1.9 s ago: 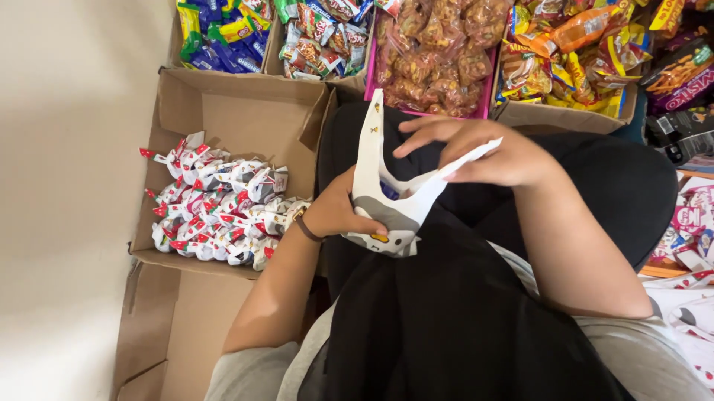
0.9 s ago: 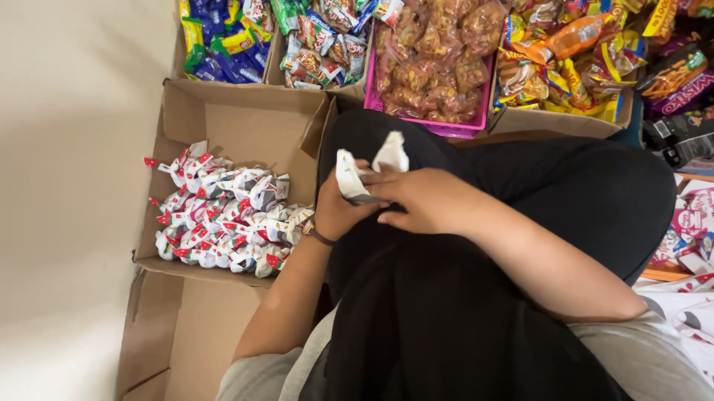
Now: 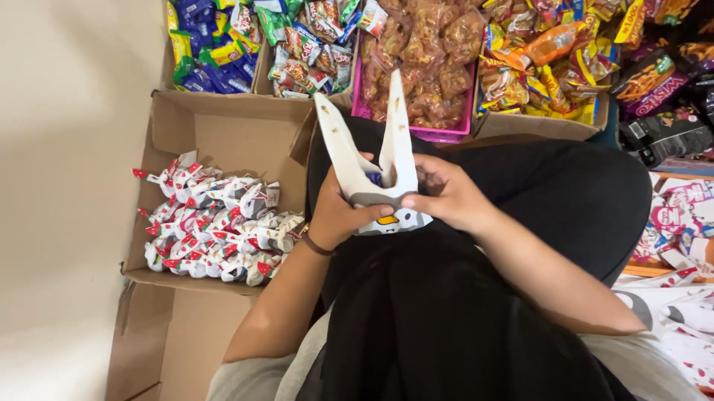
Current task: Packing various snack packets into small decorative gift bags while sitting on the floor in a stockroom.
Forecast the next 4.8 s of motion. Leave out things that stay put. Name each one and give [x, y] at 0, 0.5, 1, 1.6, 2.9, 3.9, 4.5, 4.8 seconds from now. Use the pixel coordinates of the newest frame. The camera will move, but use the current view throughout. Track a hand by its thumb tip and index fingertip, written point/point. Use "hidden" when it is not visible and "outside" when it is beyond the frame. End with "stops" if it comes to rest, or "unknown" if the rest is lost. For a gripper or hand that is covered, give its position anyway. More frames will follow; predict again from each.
white penguin gift bag with long ears: [385, 204] [412, 205] [443, 226] [520, 230] [539, 227] [564, 226] [554, 212] [555, 209]
left hand: [393, 212]/[369, 158] [414, 195]/[400, 177] [441, 193]/[442, 194] [516, 205]/[527, 207] [555, 232]/[535, 202] [578, 226]/[565, 206] [561, 219]/[561, 203] [564, 221]/[562, 200]
right hand: [404, 206]/[397, 161] [436, 165]/[434, 170] [492, 142]/[504, 139] [602, 163]/[601, 164] [691, 170]/outside [611, 227]/[612, 227] outside outside

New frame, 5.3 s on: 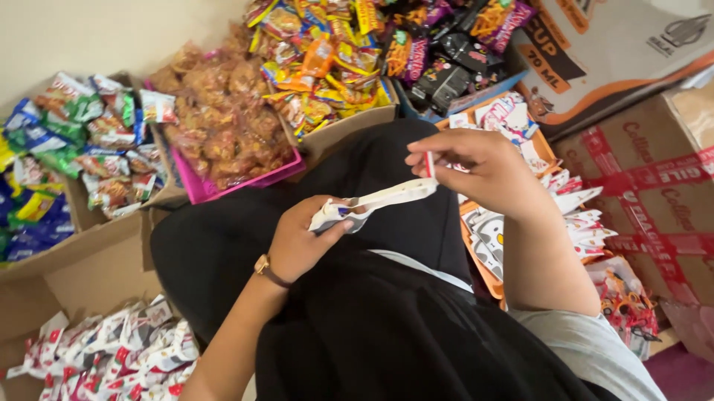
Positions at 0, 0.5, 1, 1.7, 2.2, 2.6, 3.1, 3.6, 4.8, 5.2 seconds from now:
white penguin gift bag with long ears: [344, 216] [330, 224] [333, 232] [308, 224] [316, 245] [316, 249] [312, 242] [312, 238] [321, 230] [326, 232]
white gift tag with red loop: [430, 168] [415, 194] [366, 217] [378, 211] [354, 248] [356, 251] [353, 246] [353, 245] hidden [353, 242]
left hand: [350, 222]/[344, 203] [337, 235]/[333, 216] [344, 242]/[340, 223] [305, 220]/[291, 199] [325, 238]/[313, 215] [324, 240]/[315, 226] [269, 211]/[295, 200] [283, 214]/[281, 197] [300, 222]/[304, 217] [300, 223]/[322, 232]
right hand: [428, 172]/[413, 147] [411, 188]/[393, 150] [385, 202]/[375, 151] [382, 215]/[372, 159] [345, 225]/[329, 206] [323, 227]/[314, 201] [322, 208]/[318, 172] [322, 212]/[323, 166] [324, 206]/[333, 218] [330, 201]/[338, 220]

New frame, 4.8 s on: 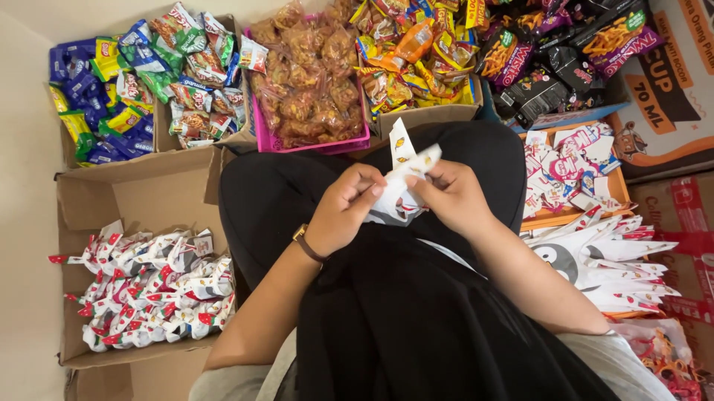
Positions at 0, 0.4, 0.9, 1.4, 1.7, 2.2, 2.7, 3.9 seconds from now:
white penguin gift bag with long ears: [395, 200] [397, 204] [393, 214] [388, 213] [392, 225] [375, 213] [378, 210] [361, 208]
white gift tag with red loop: hidden [422, 220] [427, 235] hidden hidden hidden hidden [409, 187]
left hand: [377, 188]/[382, 184] [378, 188]/[398, 201] [376, 183]/[366, 187] [368, 171]/[375, 165] [379, 184]/[396, 180] [373, 178]/[368, 162] [383, 190]/[362, 166] [350, 165]/[367, 160]
right hand: [405, 177]/[411, 191] [408, 176]/[409, 197] [410, 187]/[399, 179] [404, 184]/[395, 190] [399, 197]/[394, 206] [390, 207]/[384, 210] [384, 207]/[379, 201] [404, 181]/[397, 152]

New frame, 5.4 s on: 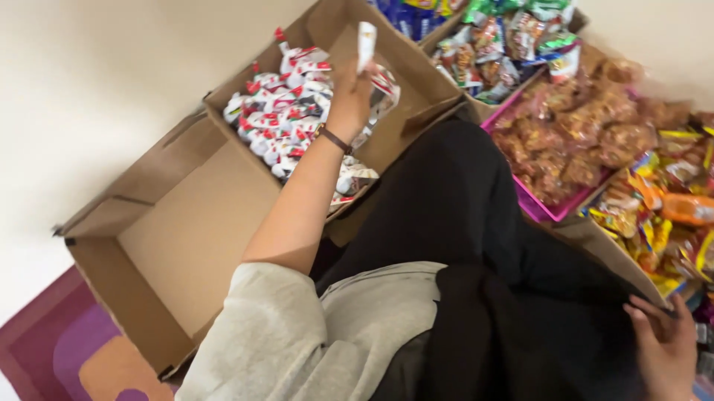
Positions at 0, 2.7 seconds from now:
white penguin gift bag with long ears: [377, 98] [341, 109]
left hand: [368, 62]/[378, 73] [403, 132]/[409, 119]
right hand: [637, 310]/[669, 293] [676, 306]/[680, 287]

